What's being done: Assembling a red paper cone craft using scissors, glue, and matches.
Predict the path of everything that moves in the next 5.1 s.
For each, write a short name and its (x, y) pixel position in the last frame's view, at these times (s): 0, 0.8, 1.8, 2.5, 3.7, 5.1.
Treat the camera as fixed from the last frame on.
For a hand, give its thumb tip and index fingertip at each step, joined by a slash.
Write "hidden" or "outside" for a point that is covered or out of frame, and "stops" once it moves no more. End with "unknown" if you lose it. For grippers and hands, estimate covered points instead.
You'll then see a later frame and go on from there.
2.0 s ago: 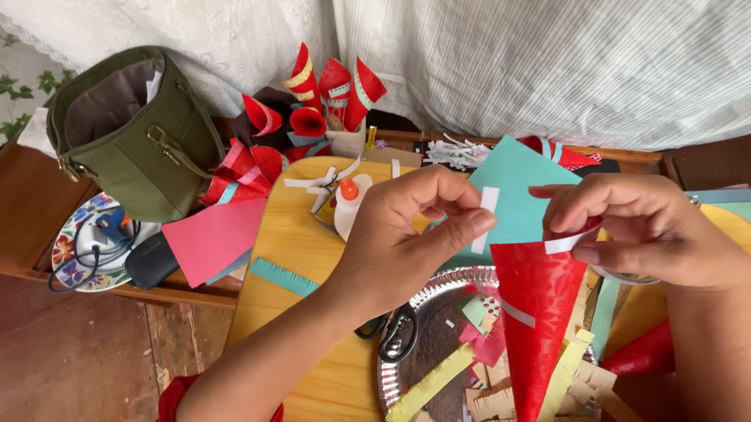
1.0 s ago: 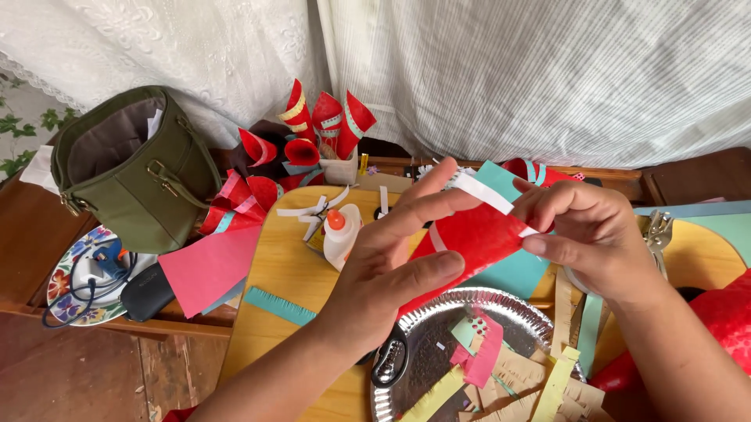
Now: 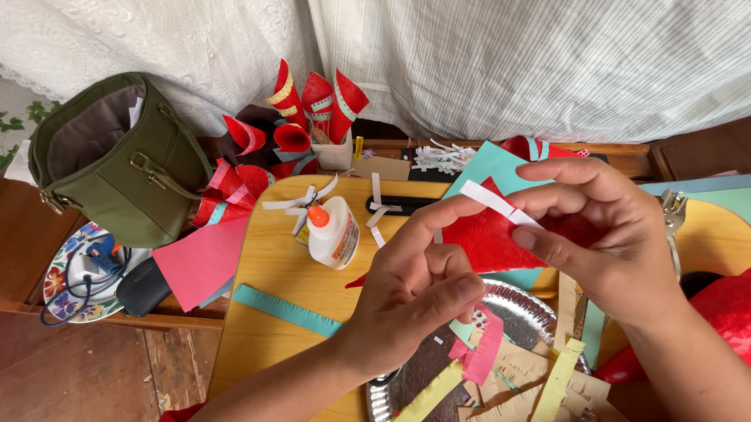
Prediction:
red paper cone with white band: (487, 239) (486, 239) (489, 243) (491, 256) (465, 293) (474, 281)
short white paper strip: (490, 199) (491, 201) (497, 213) (497, 224) (492, 279) (491, 260)
left hand: (475, 282)/(478, 204) (477, 279)/(478, 204) (488, 289)/(487, 214) (446, 248)/(472, 213) (475, 268)/(458, 198) (473, 261)/(452, 197)
right hand: (523, 235)/(525, 174) (519, 235)/(520, 176) (519, 235)/(527, 176) (522, 253)/(531, 180) (512, 293)/(508, 277) (505, 270)/(517, 277)

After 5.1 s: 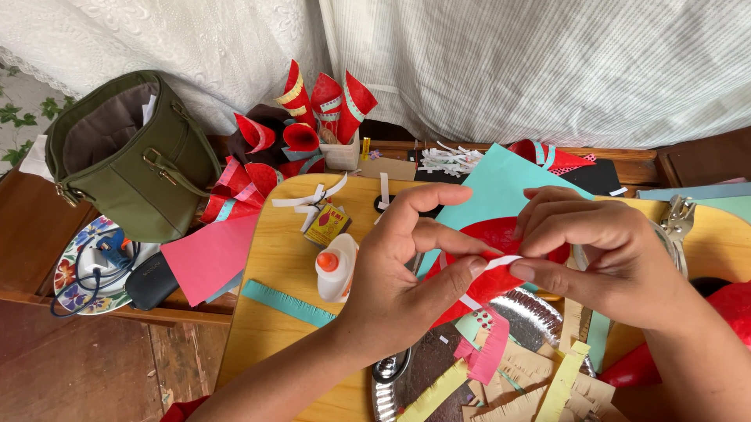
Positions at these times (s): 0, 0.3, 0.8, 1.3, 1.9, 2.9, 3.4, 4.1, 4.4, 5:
red paper cone with white band: (483, 281) (477, 292) (490, 274) (477, 287) (479, 270) (461, 284) (470, 291) (456, 277) (474, 223) (522, 194)
short white paper strip: (501, 261) (497, 261) (493, 255) (502, 258) (497, 256) (479, 238) (483, 238) (489, 239) hidden hidden
left hand: (485, 262)/(464, 199) (487, 259)/(468, 199) (476, 272)/(468, 192) (474, 254)/(456, 191) (481, 254)/(463, 193) (474, 243)/(455, 158) (476, 245)/(463, 188) (466, 235)/(454, 178) (483, 251)/(454, 161) (479, 266)/(459, 161)
right hand: (514, 272)/(526, 279) (506, 269)/(508, 267) (508, 267)/(509, 269) (546, 232)/(501, 247) (497, 272)/(512, 183) (488, 249)/(495, 253) (486, 260)/(495, 269) (503, 264)/(481, 247) (520, 234)/(523, 237) (605, 244)/(570, 253)

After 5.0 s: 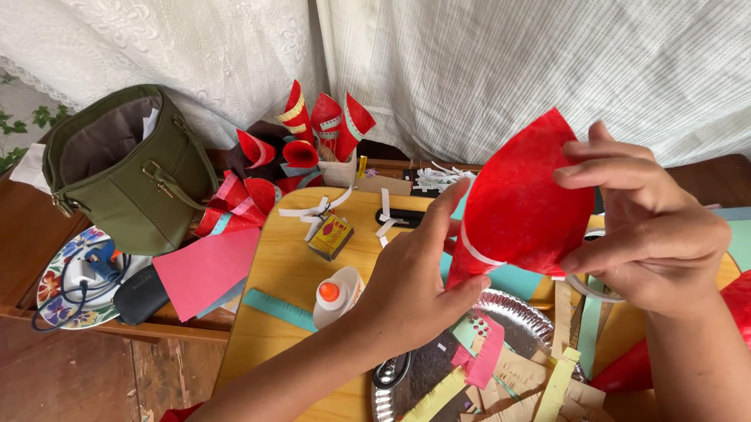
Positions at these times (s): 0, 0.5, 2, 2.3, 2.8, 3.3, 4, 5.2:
red paper cone with white band: (522, 211) (513, 204) (559, 171) (563, 147) (547, 161) (542, 183) (515, 214) (514, 216)
black-handled scissors: (391, 369) hidden (400, 315) (421, 303) (445, 314) (445, 302) (439, 302) (438, 301)
left hand: (482, 278)/(464, 180) (474, 255)/(472, 203) (387, 346)/(377, 346) (412, 343)/(404, 296) (458, 375)/(446, 323) (436, 367)/(424, 289) (430, 349)/(414, 284) (424, 347)/(413, 290)
right hand: (598, 257)/(566, 266) (550, 212)/(545, 218) (561, 154)/(552, 145) (593, 155)/(594, 139) (513, 190)/(512, 189) (502, 223)/(499, 215) (473, 260)/(460, 239) (472, 263)/(463, 240)

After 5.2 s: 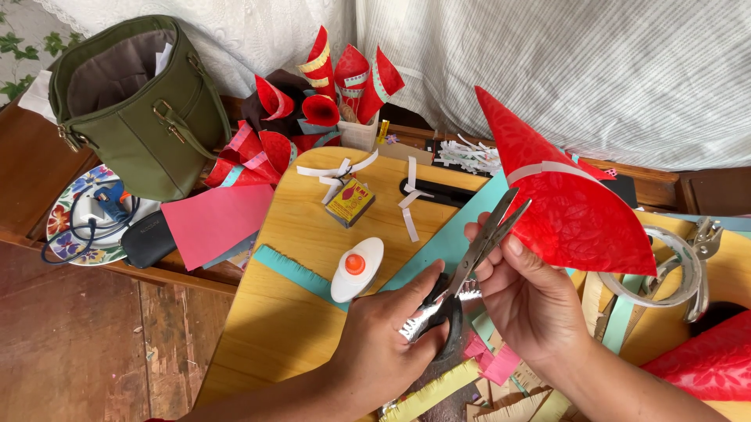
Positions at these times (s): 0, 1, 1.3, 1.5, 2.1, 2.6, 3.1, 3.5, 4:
red paper cone with white band: (561, 197) (693, 117) (749, 53) (742, 56) (557, 108) (567, 105) (580, 102) (555, 124) (481, 142)
black-handled scissors: (461, 279) (476, 314) (465, 283) (466, 285) (463, 296) (476, 293) (435, 334) (460, 307) (488, 263)
left hand: (442, 325)/(438, 264) (453, 346)/(452, 289) (447, 313)/(428, 293) (452, 312)/(431, 300) (430, 318)/(430, 340) (455, 325)/(457, 335) (518, 261)/(503, 247) (516, 240)/(502, 242) (503, 183)/(493, 189)
right hand: (506, 243)/(496, 218) (664, 155)/(659, 144) (750, 113)/(740, 110) (726, 110)/(718, 109) (578, 153)/(575, 152) (600, 148)/(591, 145) (610, 132)/(610, 139) (583, 133)/(588, 151) (496, 202)/(491, 206)

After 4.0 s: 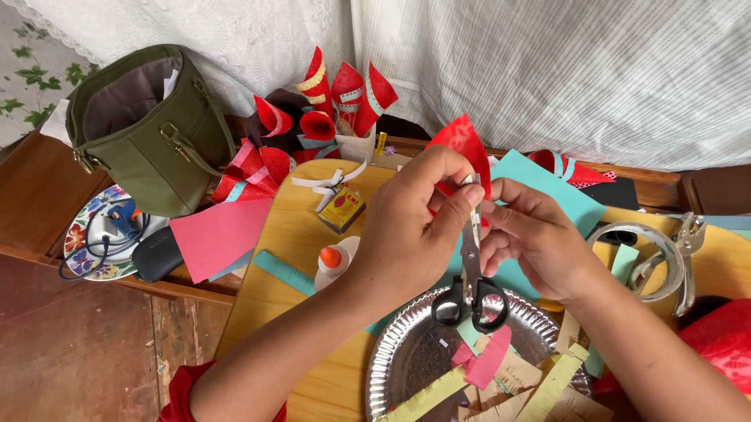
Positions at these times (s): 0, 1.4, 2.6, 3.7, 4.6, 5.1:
red paper cone with white band: (464, 150) (447, 273) (425, 283) (438, 269) (563, 188) (615, 154)
black-handled scissors: (471, 264) (476, 261) (478, 260) (490, 256) (612, 221) (667, 205)
left hand: (475, 187)/(466, 193) (466, 176)/(462, 185) (469, 185)/(455, 186) (443, 198)/(444, 206) (425, 171)/(423, 178) (420, 173)/(419, 179)
right hand: (481, 207)/(477, 211) (459, 249)/(441, 265) (468, 262)/(507, 313) (498, 261)/(486, 275) unknown

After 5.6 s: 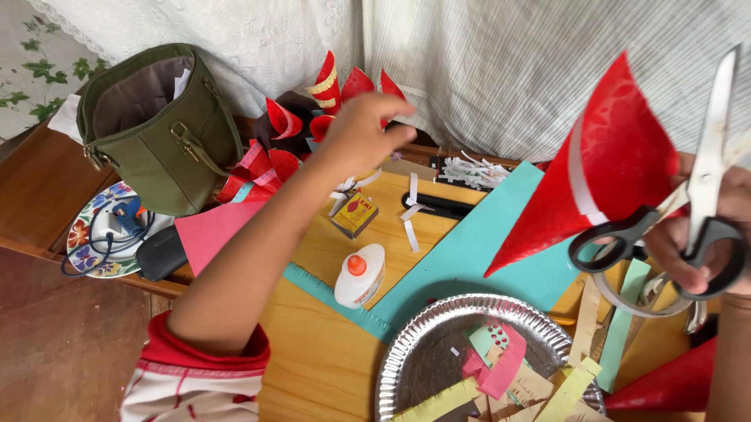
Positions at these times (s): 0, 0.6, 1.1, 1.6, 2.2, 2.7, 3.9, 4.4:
red paper cone with white band: (602, 161) (556, 149) (555, 146) (536, 172) (520, 213) (508, 259) (516, 312) (495, 312)
black-handled scissors: (660, 217) (619, 211) (521, 284) (463, 345) (449, 372) stops
white glue bottle with orange cap: (359, 275) (359, 275) (359, 275) (359, 275) (359, 275) (359, 275) (359, 275) (382, 237)
left hand: (412, 131)/(416, 113) (550, 275)/(552, 223) (450, 313)/(462, 287) (423, 360)/(427, 335) (497, 333)/(500, 285) (482, 330)/(495, 231) (379, 295)/(362, 218) (386, 257)/(374, 242)

